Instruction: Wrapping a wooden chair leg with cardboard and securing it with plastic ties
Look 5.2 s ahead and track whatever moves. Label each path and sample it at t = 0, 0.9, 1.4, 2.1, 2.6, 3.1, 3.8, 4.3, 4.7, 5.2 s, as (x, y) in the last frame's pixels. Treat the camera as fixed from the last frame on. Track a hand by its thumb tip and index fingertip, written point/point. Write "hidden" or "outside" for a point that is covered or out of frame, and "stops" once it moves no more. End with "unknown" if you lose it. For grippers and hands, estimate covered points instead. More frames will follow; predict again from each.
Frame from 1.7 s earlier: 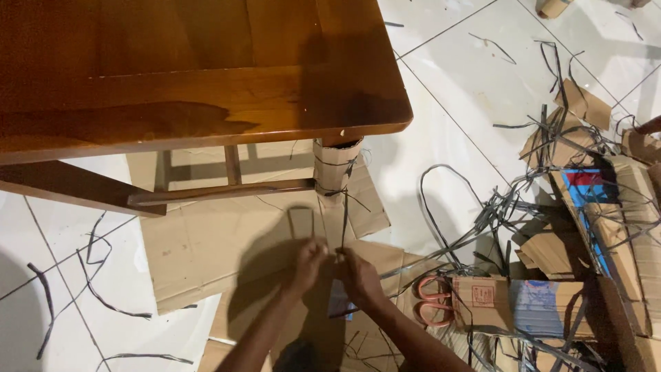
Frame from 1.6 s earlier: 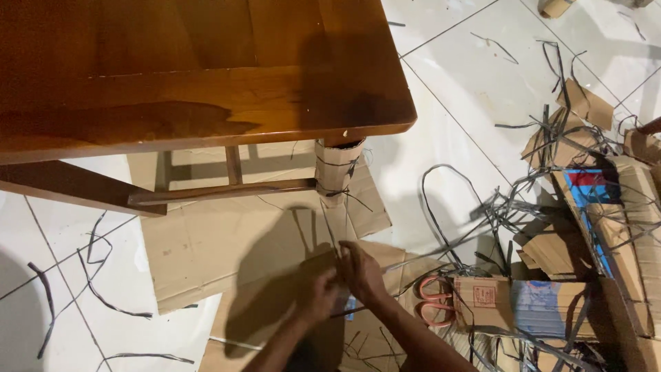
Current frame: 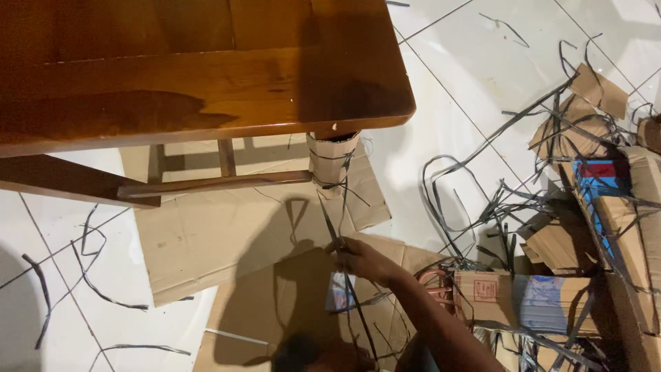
long black plastic tie: (344, 271) (315, 239) (347, 264) (338, 221) (334, 217) (330, 227) (333, 225) (332, 217) (331, 215) (332, 210)
right hand: (336, 254)/(331, 254) (350, 255)/(337, 230) (349, 205)/(342, 209) (336, 212)/(332, 217) (329, 218)/(325, 222) (328, 235)/(325, 234) (337, 237)/(333, 234) (344, 228)/(336, 219) (340, 217)/(332, 207) (333, 215)/(336, 217)

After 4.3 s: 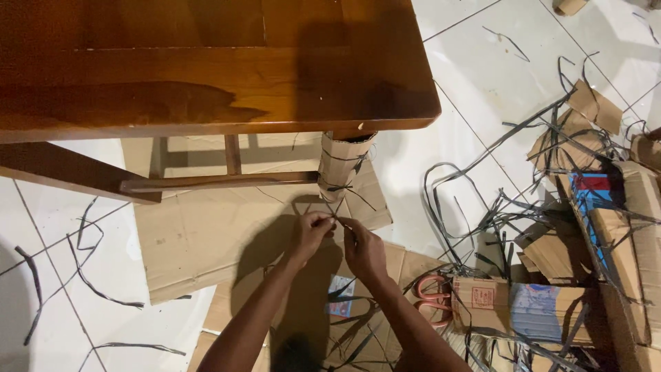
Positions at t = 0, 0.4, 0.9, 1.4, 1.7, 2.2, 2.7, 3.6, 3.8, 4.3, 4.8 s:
long black plastic tie: (336, 219) (335, 217) (336, 212) (340, 215) (339, 214) (334, 212) (339, 209) (344, 208) (345, 205) (346, 224) (360, 231)
left hand: (335, 219)/(334, 219) (328, 225)/(328, 228) (326, 201)/(330, 212) (328, 202)/(330, 210) (335, 198)/(334, 208) (332, 210)/(334, 210) (327, 211)/(324, 214) (336, 211)/(341, 212) (332, 207)/(338, 212) (329, 207)/(333, 214) (326, 201)/(330, 214)
right hand: (347, 230)/(340, 221) (344, 219)/(336, 209) (336, 217)/(339, 219) (343, 207)/(337, 218) (341, 209)/(335, 219) (336, 208)/(337, 218) (349, 204)/(354, 206) (370, 204)/(369, 212) (383, 189)/(379, 206) (368, 162)/(361, 165) (367, 170)/(369, 180)

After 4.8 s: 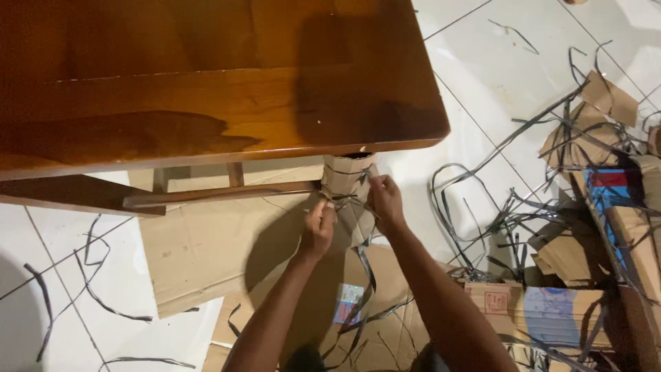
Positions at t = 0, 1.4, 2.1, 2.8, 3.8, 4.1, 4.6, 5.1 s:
long black plastic tie: (364, 238) (348, 206) (343, 221) stops
left hand: (329, 207)/(332, 221) (332, 205)/(337, 204) (331, 217)/(337, 228) (336, 209)/(334, 211) (340, 217)/(342, 217) (342, 224)/(349, 218) (338, 214)/(339, 209) (336, 212)/(336, 209)
right hand: (369, 175)/(371, 185) (354, 205)/(352, 204) (348, 222)/(342, 210) (344, 213)/(343, 216) (344, 217)/(341, 211) (348, 214)/(345, 212) (346, 210)/(343, 212) (343, 212)/(348, 215)

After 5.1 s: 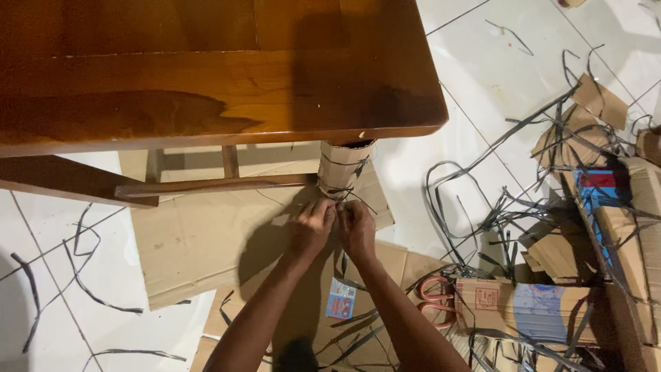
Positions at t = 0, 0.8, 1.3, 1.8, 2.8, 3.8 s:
long black plastic tie: (339, 212) (345, 217) (343, 225) (339, 229) (321, 246) (342, 251)
left hand: (331, 206)/(331, 203) (329, 203)/(326, 205) (328, 200)/(328, 212) (344, 203)/(342, 206) (333, 223)/(330, 226) (341, 248)/(337, 241)
right hand: (338, 206)/(343, 209) (349, 215)/(345, 220) (348, 228)/(342, 225) (341, 233)/(334, 232) (374, 279)/(375, 279) (420, 302)/(418, 291)

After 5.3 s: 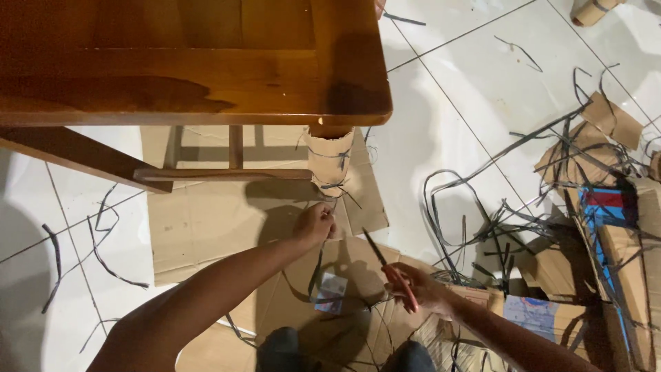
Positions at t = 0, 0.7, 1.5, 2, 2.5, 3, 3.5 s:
red-handled scissors: (390, 273) (376, 244) (360, 227) (360, 225) (362, 229) (360, 262) (362, 272)
long black plastic tie: (321, 250) (313, 255) (309, 256) (308, 257) (306, 260) (308, 271) (298, 275)
left hand: (332, 215)/(335, 218) (327, 217)/(330, 214) (324, 217)/(328, 211) (323, 218)/(329, 211) (324, 221)/(330, 217) (314, 235)/(316, 233) (307, 240)/(305, 238)
right hand: (394, 290)/(384, 270) (373, 251)/(368, 236) (368, 232)/(359, 229) (370, 229)/(358, 228) (370, 231)/(360, 232) (367, 271)/(360, 251) (354, 247)/(355, 236)

